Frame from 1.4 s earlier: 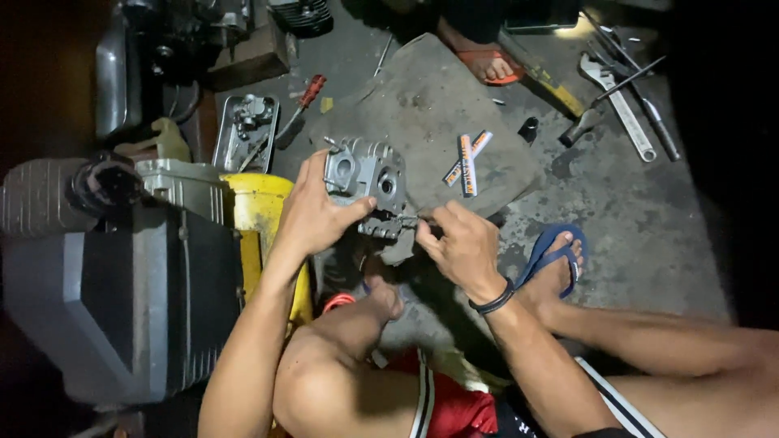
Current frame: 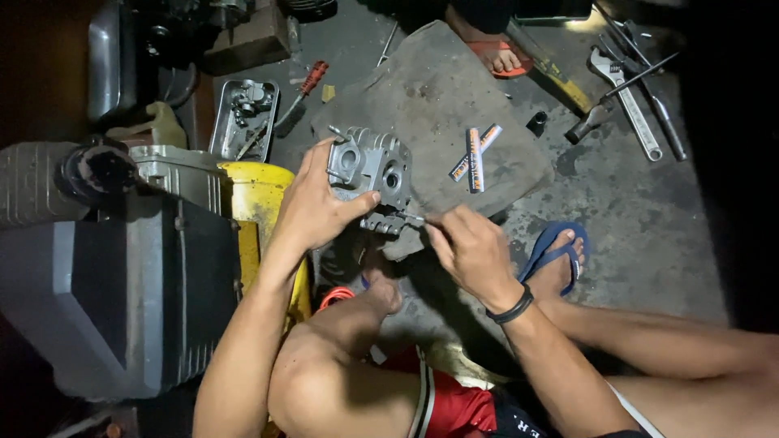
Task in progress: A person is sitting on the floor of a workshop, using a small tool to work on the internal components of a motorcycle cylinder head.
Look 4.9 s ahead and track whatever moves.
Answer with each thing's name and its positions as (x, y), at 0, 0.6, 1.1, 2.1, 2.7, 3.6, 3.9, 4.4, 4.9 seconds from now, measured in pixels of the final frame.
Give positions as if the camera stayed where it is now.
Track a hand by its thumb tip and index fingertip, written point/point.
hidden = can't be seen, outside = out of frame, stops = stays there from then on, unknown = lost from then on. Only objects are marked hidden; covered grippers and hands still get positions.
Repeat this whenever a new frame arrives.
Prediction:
small thin metal tool: (417, 219) (417, 218) (412, 220) (410, 217) (410, 217) (411, 214) (409, 213) (410, 214) (402, 214)
right hand: (430, 226)/(435, 228) (415, 237)/(412, 218) (415, 220)/(412, 213) (416, 218)/(415, 211) (416, 216)/(426, 218) (416, 217)/(413, 209) (411, 216)/(415, 210) (413, 214)/(414, 208) (402, 217)/(408, 213)

